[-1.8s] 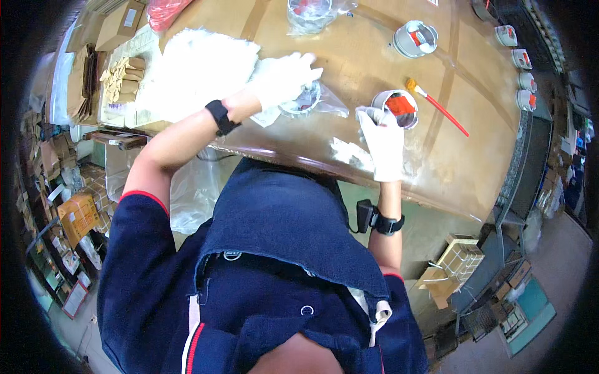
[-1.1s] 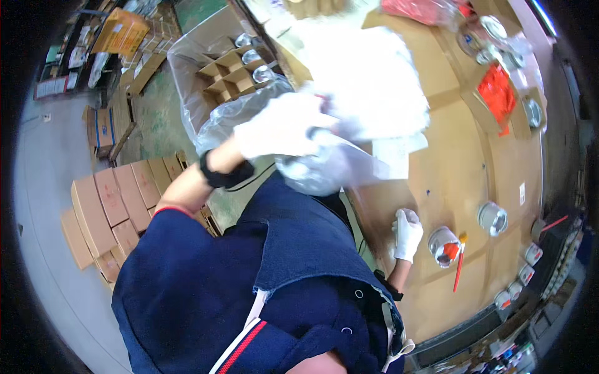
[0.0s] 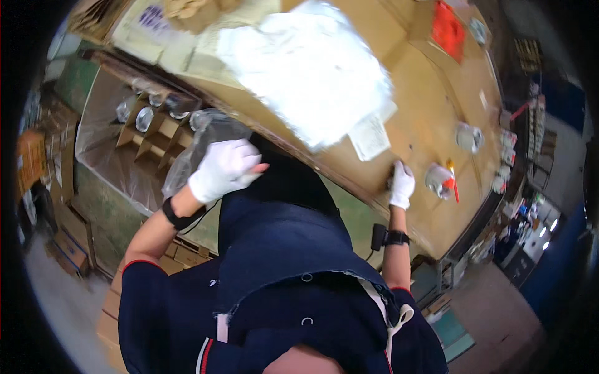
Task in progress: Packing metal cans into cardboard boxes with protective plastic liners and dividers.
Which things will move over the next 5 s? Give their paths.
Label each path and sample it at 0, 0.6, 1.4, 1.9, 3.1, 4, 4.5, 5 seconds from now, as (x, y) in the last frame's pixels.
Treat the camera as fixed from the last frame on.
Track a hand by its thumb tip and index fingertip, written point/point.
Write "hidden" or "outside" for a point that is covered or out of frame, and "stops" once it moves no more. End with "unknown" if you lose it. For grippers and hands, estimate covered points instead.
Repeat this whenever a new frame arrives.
metal piston with red insert: (440, 180) (438, 179) (415, 174) (393, 123) (441, 108) (442, 100) stops
metal piston with red insert: (469, 137) (469, 137) (469, 137) (469, 137) (468, 139) (433, 171) (404, 173) (394, 126)
clear plastic bag: hidden (295, 96) (355, 112) (393, 118) (434, 104) (438, 98) stops
clear plastic bag: hidden hidden hidden hidden hidden (311, 119) (367, 132) (405, 138)
left hand: (259, 168)/(253, 162) (322, 87)/(316, 84) (369, 139)/(361, 132) (416, 177)/(422, 167) (437, 138)/(454, 129) (309, 114)/(308, 109) (374, 137)/(372, 123) (421, 176)/(425, 168)
right hand: (399, 163)/(396, 170) (437, 185)/(440, 187) (427, 178)/(420, 171) (400, 137)/(393, 131) (466, 152)/(475, 142) (437, 174)/(441, 174) (416, 173)/(406, 165) (411, 135)/(399, 128)

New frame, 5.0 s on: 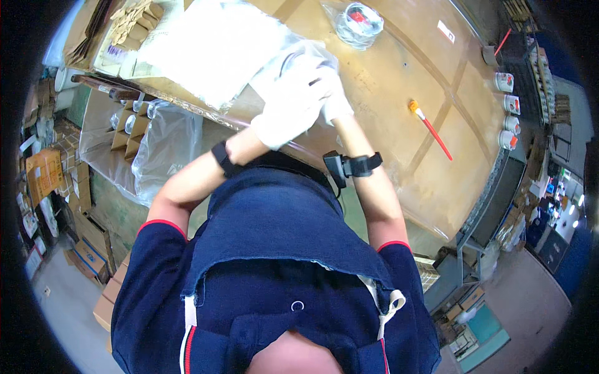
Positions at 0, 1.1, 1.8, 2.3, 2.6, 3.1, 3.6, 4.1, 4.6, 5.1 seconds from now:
metal piston with red insert: (358, 24) (358, 24) (310, 27) (105, 138) (148, 128) stops
metal piston with red insert: (304, 67) (332, 75) (330, 64) (121, 140) (157, 134) hidden hidden hidden hidden hidden
metal piston with red insert: (508, 140) (508, 140) (508, 140) (508, 140) (508, 140) (508, 140) (508, 140) (506, 137) (501, 135) (457, 99)
metal piston with red insert: (512, 123) (512, 123) (512, 123) (512, 123) (512, 123) (512, 123) (512, 123) (512, 123) (509, 119) (471, 78)
clear plastic bag: (355, 24) (355, 24) (318, 25) (104, 140) (145, 129) hidden hidden hidden hidden hidden
clear plastic bag: (299, 67) (321, 82) (338, 72) (129, 142) (167, 136) hidden hidden hidden hidden hidden
left hand: (323, 98)/(328, 88) (323, 97)/(324, 79) (317, 61)/(323, 46) (122, 137)/(120, 137) (157, 134)/(155, 132) (161, 111)/(155, 115) (271, 129)/(260, 136) (242, 124)/(228, 136) (226, 131)/(220, 154) (262, 135)/(253, 145)
right hand: (322, 68)/(307, 67) (376, 104)/(369, 98) (368, 117)/(363, 113) (359, 103)/(355, 104) (369, 105)/(364, 109) (361, 111)/(358, 115) (484, 187)/(482, 189) (511, 145)/(512, 141) (506, 126)/(506, 126) (469, 93)/(464, 85)

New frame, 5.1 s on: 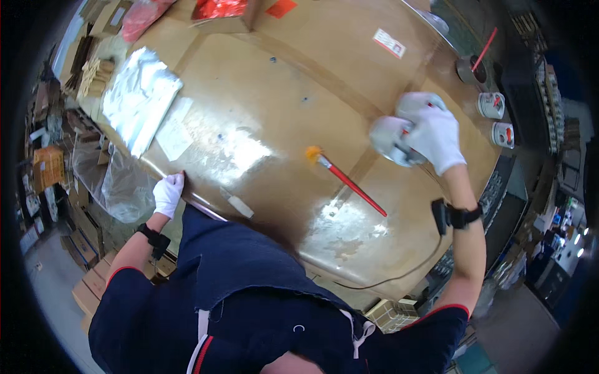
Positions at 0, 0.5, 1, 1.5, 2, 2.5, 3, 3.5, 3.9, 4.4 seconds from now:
metal piston with red insert: (393, 140) (241, 98) (248, 97) stops
metal piston with red insert: (419, 108) (262, 53) (267, 58) stops
metal piston with red insert: (503, 135) (503, 135) (502, 135) (495, 131) (485, 146) (331, 184) (272, 172) (269, 177) stops
metal piston with red insert: (490, 105) (490, 105) (490, 105) (488, 107) (466, 129) (285, 218) (233, 187) (248, 176) (239, 171) (184, 125)
left hand: (181, 175)/(177, 183) (184, 178)/(181, 183) (168, 177)/(164, 185) (160, 179)/(157, 190) (170, 177)/(169, 184) (160, 147)/(160, 134) (145, 122)/(145, 117) (155, 118)/(156, 113) (149, 93)/(151, 101) (167, 116)/(175, 110)
right hand: (411, 130)/(408, 118) (248, 94)/(259, 73) (501, 131)/(502, 131) (497, 126)/(498, 125) (475, 139)/(478, 136) (305, 210)/(305, 181) (248, 179)/(255, 163) (239, 183)/(242, 180) (227, 176)/(238, 170) (161, 134)/(171, 127)

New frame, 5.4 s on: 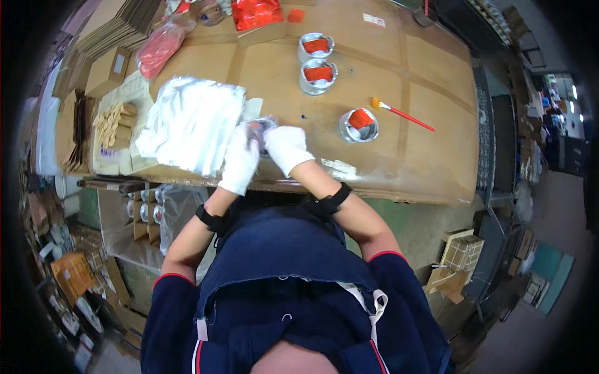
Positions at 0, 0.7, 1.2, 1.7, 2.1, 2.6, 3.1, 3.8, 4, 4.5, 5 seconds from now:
metal piston with red insert: (358, 125) (350, 125) (355, 124) (351, 134) (335, 137) (256, 130) (274, 128) (282, 134) (281, 133) (288, 131) (261, 105)
metal piston with red insert: (261, 135) (267, 72) stops
clear plastic bag: (259, 132) (267, 74) (267, 74) (267, 74) (267, 74) (267, 74) (267, 74) (267, 74) (267, 74) (267, 74) (266, 68)
clear plastic bag: hidden (207, 144) (208, 149) (213, 141) (218, 123) (229, 121) (267, 119) (286, 134) (276, 131) (288, 133) (265, 107)
left hand: (255, 137)/(256, 130) (209, 146)/(207, 131) (210, 138)/(205, 141) (212, 153)/(211, 151) (221, 125)/(219, 122) (242, 120)/(240, 116) (267, 159)/(265, 152) (266, 141)/(271, 123) (262, 130)/(264, 117) (291, 132)/(294, 121) (262, 90)/(267, 81)
right hand: (269, 138)/(275, 139) (353, 123)/(363, 121) (349, 136)/(356, 129) (345, 131)/(349, 137) (333, 139)/(334, 142) (249, 136)/(253, 137) (264, 128)/(262, 121) (311, 121)/(308, 116) (285, 145)/(288, 138) (339, 131)/(335, 128) (351, 147)/(347, 144)

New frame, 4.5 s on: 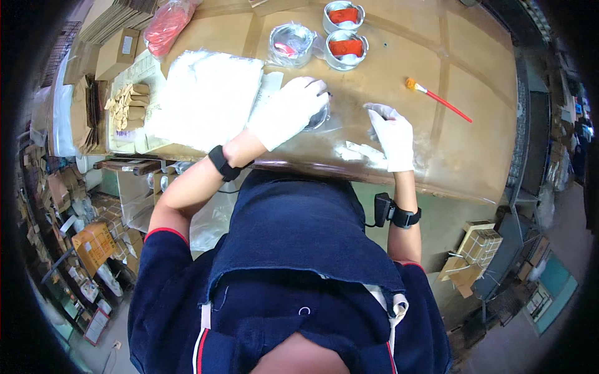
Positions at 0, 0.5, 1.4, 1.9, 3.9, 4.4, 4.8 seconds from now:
metal piston with red insert: (345, 50) (345, 50) (345, 50) (345, 50) (357, 124) (296, 113) (330, 147)
metal piston with red insert: (313, 110) (285, 79) (177, 215) (198, 205) hidden hidden hidden
metal piston with red insert: (291, 44) (290, 39) (153, 212) (182, 203) hidden hidden hidden
clear plastic bag: (291, 46) (290, 39) (153, 213) (182, 203) hidden hidden hidden
clear plastic bag: (313, 112) (289, 81) (178, 216) (198, 205) hidden hidden hidden
clear plastic bag: hidden hidden hidden hidden (237, 101) (266, 96) (288, 90)
left hand: (317, 112)/(321, 100) (286, 63)/(292, 53) (166, 209)/(163, 209) (196, 214)/(198, 214) (256, 115)/(253, 101) (278, 111)/(275, 104) (283, 111)/(282, 111)
right hand: (371, 114)/(366, 110) (382, 133)/(379, 128) (334, 110)/(333, 114) (346, 101)/(346, 114) (353, 132)/(359, 127) (299, 104)/(294, 104) (333, 143)/(324, 137)

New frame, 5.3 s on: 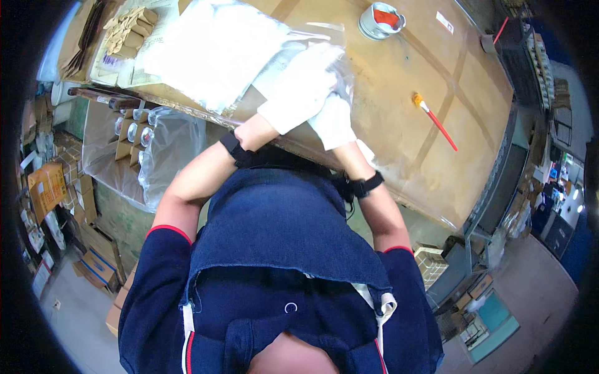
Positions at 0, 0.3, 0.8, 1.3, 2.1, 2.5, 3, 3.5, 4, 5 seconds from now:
metal piston with red insert: (328, 79) (336, 76) (321, 81) (332, 65) outside stops
metal piston with red insert: (381, 21) (381, 21) (381, 21) (381, 21) (380, 23) (384, 30) (366, 125) (310, 110) (310, 66) (305, 72)
clear plastic bag: (318, 61) (350, 93) (324, 81) (341, 70) outside stops
clear plastic bag: hidden hidden hidden hidden (228, 73) (230, 80) (229, 87) (286, 93) (310, 73) (321, 77)
left hand: (331, 82)/(328, 73) (331, 153)/(333, 144) (303, 75)/(309, 61) (330, 77)/(327, 71) (216, 71)/(214, 65) (234, 76)/(228, 70) (232, 77)/(235, 63) (293, 91)/(297, 80) (319, 141)/(323, 134) (317, 98)/(306, 82)
right hand: (336, 83)/(326, 83) (332, 74)/(331, 77) (366, 97)/(369, 90) (381, 95)/(376, 92) (385, 32)/(388, 32) (384, 35)/(390, 30) (355, 130)/(372, 124) (324, 99)/(314, 98) (319, 59)/(311, 60) (339, 82)/(336, 79)

